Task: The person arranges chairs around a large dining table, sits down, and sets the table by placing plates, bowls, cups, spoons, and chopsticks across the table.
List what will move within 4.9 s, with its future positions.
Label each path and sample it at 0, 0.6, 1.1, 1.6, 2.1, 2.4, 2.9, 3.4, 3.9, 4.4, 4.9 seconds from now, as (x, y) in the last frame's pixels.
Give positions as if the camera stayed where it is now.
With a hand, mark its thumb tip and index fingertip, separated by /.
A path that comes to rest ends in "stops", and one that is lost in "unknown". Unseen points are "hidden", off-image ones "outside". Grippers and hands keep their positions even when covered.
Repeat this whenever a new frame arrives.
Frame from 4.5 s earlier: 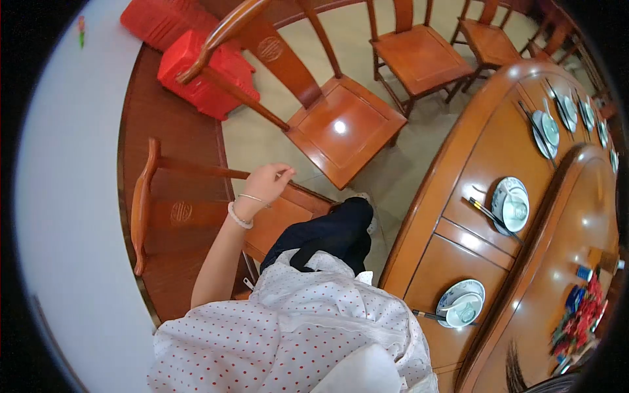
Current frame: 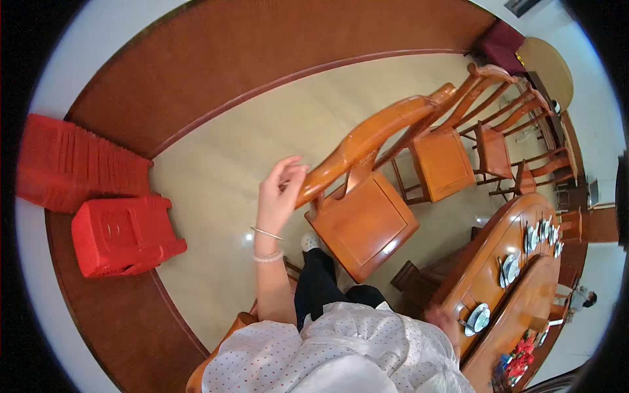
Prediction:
left hand: (302, 170)/(302, 162) (305, 175)/(304, 166) (302, 170)/(304, 162) (322, 164)/(323, 154) (334, 171)/(335, 159) (257, 140)/(260, 130) (204, 141)/(204, 139) (280, 96)/(287, 94) (270, 45)/(275, 49) (364, 17)/(362, 23) (446, 13)/(445, 14)

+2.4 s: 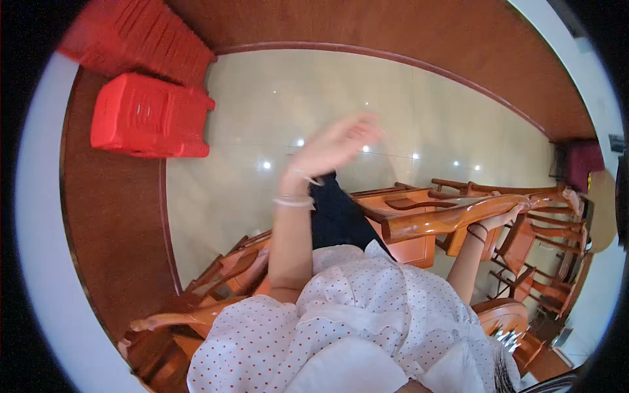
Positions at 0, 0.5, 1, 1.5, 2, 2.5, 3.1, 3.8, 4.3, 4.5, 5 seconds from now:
left hand: (374, 140)/(378, 125) (299, 86)/(298, 81) (410, 93)/(414, 93) (418, 26)/(418, 32) (508, 62)/(502, 64) (567, 108)/(566, 107) (572, 144)/(569, 140) (583, 261)/(581, 264) (573, 283)/(571, 285) (566, 301)/(564, 304) (561, 323)/(558, 325)
right hand: (521, 206)/(513, 191) (520, 207)/(509, 194) (520, 204)/(505, 190) (517, 203)/(506, 193) (570, 171)/(570, 191) (597, 169)/(600, 176) (600, 216)/(601, 220) (589, 261)/(589, 264) (576, 287)/(575, 288) (576, 285)/(575, 285) (577, 276)/(577, 274)

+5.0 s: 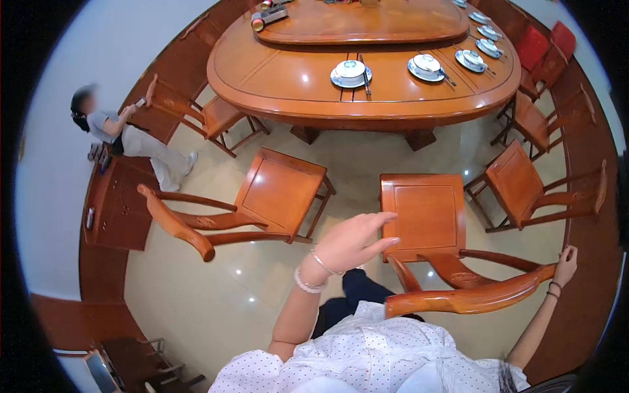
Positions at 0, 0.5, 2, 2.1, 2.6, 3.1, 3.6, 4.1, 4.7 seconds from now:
left hand: (392, 244)/(391, 217) (341, 119)/(349, 111) (290, 92)/(293, 99) stops
right hand: (569, 247)/(567, 247) (541, 282)/(554, 279) (374, 46)/(373, 31) (374, 46)/(373, 31) (371, 45)/(371, 30) (366, 46)/(367, 31) (362, 47)/(364, 31) (356, 46)/(360, 31) (384, 40)/(384, 29)

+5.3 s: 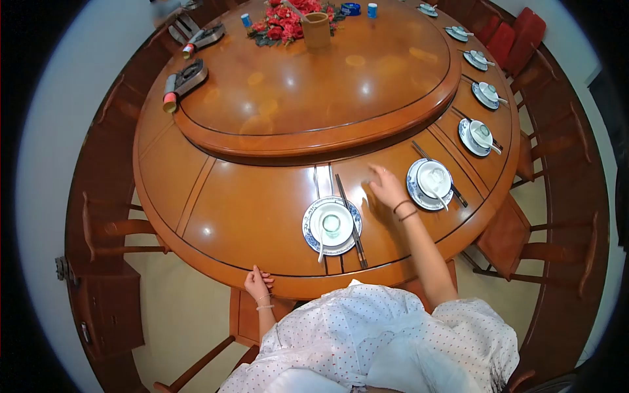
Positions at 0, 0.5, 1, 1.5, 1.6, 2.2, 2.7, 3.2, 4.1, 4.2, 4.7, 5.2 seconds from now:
pair of black chopsticks: (351, 221) (350, 218) (367, 210) (405, 211) (402, 211) (374, 165) (383, 100) (378, 105) (422, 275) (423, 288) (385, 262) (432, 102)
white ceramic spoon: (322, 241) (322, 241) (322, 241) (321, 233) (320, 232) (306, 203) (333, 143) (350, 107) (220, 274) (226, 273) (233, 268) (337, 114)
left hand: (254, 266)/(262, 273) (253, 266)/(261, 272) (253, 263)/(261, 268) (325, 242)/(305, 230) (325, 245)/(307, 231) (304, 226)/(300, 235) (336, 165)/(329, 171) (360, 129)/(350, 131) (240, 278)/(238, 282) (244, 278)/(242, 282) (256, 277)/(253, 277) (356, 143)/(345, 142)
right hand: (372, 180)/(371, 162) (352, 240)/(365, 220) (375, 238)/(377, 228) (406, 237)/(407, 234) (404, 235)/(405, 232) (386, 188)/(387, 186) (393, 115)/(398, 108) (390, 118)/(397, 109) (422, 306)/(424, 302) (420, 317)/(421, 313) (393, 295)/(396, 289) (447, 121)/(449, 118)

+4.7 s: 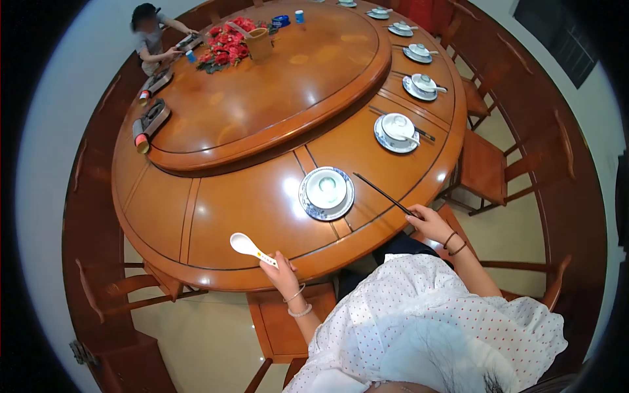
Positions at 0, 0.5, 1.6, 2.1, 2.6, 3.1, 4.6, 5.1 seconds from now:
round wooden lazy Susan: (265, 81) (265, 81) (278, 77) (277, 78) (274, 79) (275, 81) (282, 85) (283, 85)
pair of black chopsticks: (386, 196) (375, 53) (348, 33) (335, 51) (348, 53) (344, 70) (345, 50) (344, 55)
white ceramic spoon: (250, 248) (299, 98) (325, 53) (303, 71) (269, 97) (316, 88) (321, 72) (307, 80)
left hand: (275, 251)/(272, 254) (324, 107)/(315, 109) (338, 58)/(331, 59) (318, 74)/(311, 76) (287, 99)/(280, 103) (333, 91)/(325, 94) (333, 76)/(328, 79) (321, 80)/(316, 85)
right hand: (407, 218)/(407, 215) (390, 75)/(390, 73) (356, 46)/(353, 42) (345, 65)/(341, 58) (358, 69)/(355, 62) (354, 82)/(350, 75) (354, 62)/(350, 56) (353, 66)/(350, 61)

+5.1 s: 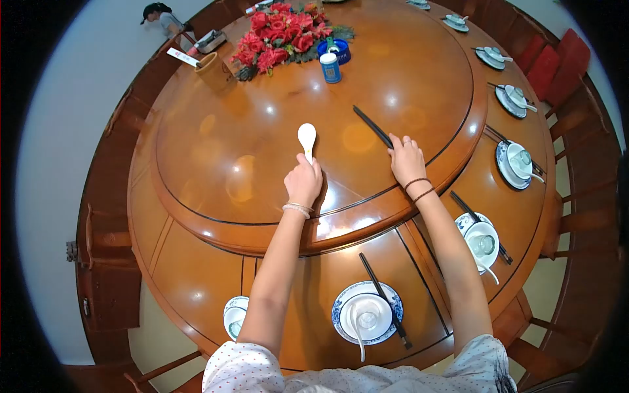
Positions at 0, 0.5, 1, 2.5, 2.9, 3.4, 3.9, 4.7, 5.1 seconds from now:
round wooden lazy Susan: (314, 108) (317, 116) (317, 117) (293, 118) stops
pair of black chopsticks: (375, 129) (375, 115) (374, 112) (357, 128) (348, 139) (337, 156) stops
white ceramic spoon: (308, 140) (346, 113) (342, 110) (326, 119) stops
white bowl with blue rim: (236, 322) (236, 322) (236, 322) (236, 322) (236, 322) (235, 329) (223, 327) (215, 152) (227, 117)
small clear glass cup: (235, 328) (235, 328) (235, 328) (235, 328) (235, 328) (235, 328) (233, 332) (270, 125) (271, 105)
left hand: (317, 159)/(307, 163) (357, 131)/(344, 129) (354, 130)/(336, 123) (208, 355)/(197, 343) (214, 360)/(208, 352) (220, 336)/(217, 328) (211, 329)/(212, 318) (197, 162)/(204, 162) (212, 126)/(220, 129)
right hand: (392, 150)/(394, 136) (388, 137)/(392, 124) (387, 131)/(391, 120) (358, 150)/(370, 138) (342, 157)/(379, 143) (349, 150)/(374, 158) (209, 344)/(200, 324) (234, 139)/(253, 123) (252, 118)/(265, 98)

